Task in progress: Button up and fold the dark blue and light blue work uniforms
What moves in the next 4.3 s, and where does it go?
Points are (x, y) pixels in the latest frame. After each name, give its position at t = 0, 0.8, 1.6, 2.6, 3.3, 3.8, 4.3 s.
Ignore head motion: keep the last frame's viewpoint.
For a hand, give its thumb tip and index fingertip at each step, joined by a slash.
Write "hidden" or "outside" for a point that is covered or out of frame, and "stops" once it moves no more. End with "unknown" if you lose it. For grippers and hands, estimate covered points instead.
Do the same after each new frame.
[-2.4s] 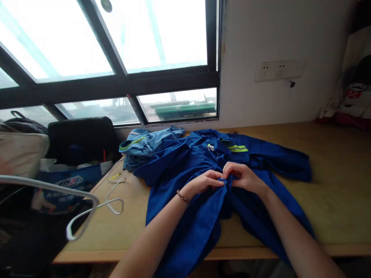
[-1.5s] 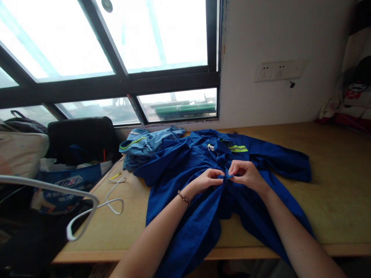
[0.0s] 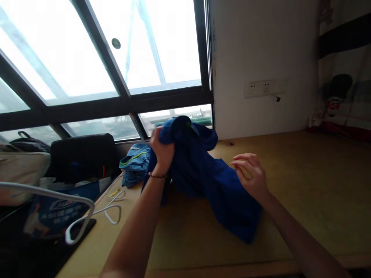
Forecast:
dark blue work jacket with reflective stripes: (197, 170) (153, 170) stops
left hand: (171, 136)/(168, 131) (158, 175)/(147, 167) (208, 197)/(211, 184) (209, 197)/(211, 185) (209, 197)/(211, 185) (209, 197)/(211, 185) (204, 191)/(206, 180)
right hand: (237, 169)/(231, 166) (236, 181)/(231, 182) (233, 182)/(229, 184) stops

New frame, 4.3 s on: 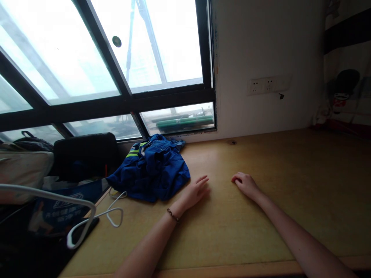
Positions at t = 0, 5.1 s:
dark blue work jacket with reflective stripes: (153, 170) (252, 208)
left hand: (207, 189)/(209, 178) (144, 181)/(151, 169)

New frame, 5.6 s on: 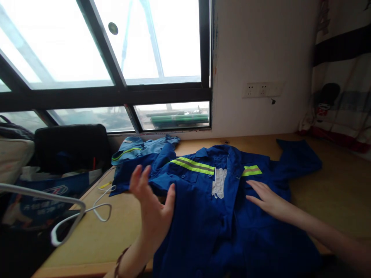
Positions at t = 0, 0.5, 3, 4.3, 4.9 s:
dark blue work jacket with reflective stripes: (223, 205) (226, 193) (221, 190) stops
left hand: (173, 186)/(153, 167) (210, 169)/(206, 165) (211, 163)/(210, 161) (215, 160)/(213, 160) (213, 159)/(209, 159)
right hand: (247, 198)/(244, 184) (236, 166)/(237, 159) (223, 158)/(220, 155) (217, 160)/(214, 159) (216, 161)/(213, 157)

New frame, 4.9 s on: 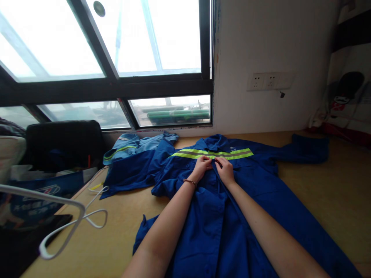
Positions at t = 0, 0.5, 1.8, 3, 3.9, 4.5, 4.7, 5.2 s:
left hand: (213, 160)/(209, 159) (213, 161)/(207, 157) (212, 178)/(213, 175) (218, 174)/(216, 174) (214, 173)/(210, 169) (215, 171)/(212, 165) (213, 164)/(210, 158) (210, 171)/(208, 160)
right hand: (217, 163)/(213, 157) (218, 162)/(214, 158) (221, 183)/(220, 181) (218, 175)/(218, 175) (218, 176)/(217, 170) (219, 185)/(220, 181) (225, 190)/(221, 185) (226, 185)/(222, 181)

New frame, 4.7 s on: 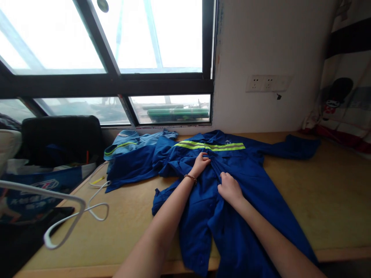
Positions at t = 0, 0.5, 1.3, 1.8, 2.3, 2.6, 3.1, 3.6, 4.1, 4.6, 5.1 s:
dark blue work jacket with reflective stripes: (217, 185) (220, 186) (218, 188) (219, 187) (219, 188) (219, 188) (219, 189) (219, 189) (218, 188) (217, 178) (217, 179)
left hand: (212, 161)/(209, 155) (209, 167)/(208, 157) (218, 183)/(213, 177) (218, 181)/(215, 179) (217, 179)/(212, 176) (216, 180)/(211, 175) (216, 181)/(212, 176) (217, 181)/(214, 176) (217, 179)/(218, 177) (213, 168)/(214, 166) (209, 194)/(211, 192)
right hand: (223, 185)/(220, 180) (225, 179)/(221, 176) (222, 181)/(217, 177) (220, 178)/(217, 178) (218, 181)/(218, 179) (218, 181)/(218, 177) (217, 181)/(213, 173) (214, 187)/(214, 172) (218, 202)/(219, 198) (229, 185)/(224, 182) (225, 199)/(222, 195)

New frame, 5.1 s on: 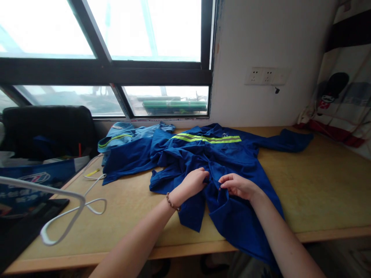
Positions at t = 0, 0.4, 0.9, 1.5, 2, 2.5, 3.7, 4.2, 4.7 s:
dark blue work jacket with reflective stripes: (214, 170) (213, 171) (213, 169) (213, 169) (213, 168) (213, 168) (212, 168) (213, 169) (214, 162)
left hand: (206, 184)/(208, 182) (205, 189)/(202, 186) (211, 171)/(209, 173) (214, 175)/(212, 177) (215, 178)/(213, 179) (215, 176)/(211, 175) (211, 177)/(209, 169) (213, 192)/(218, 173) (213, 186)/(219, 186)

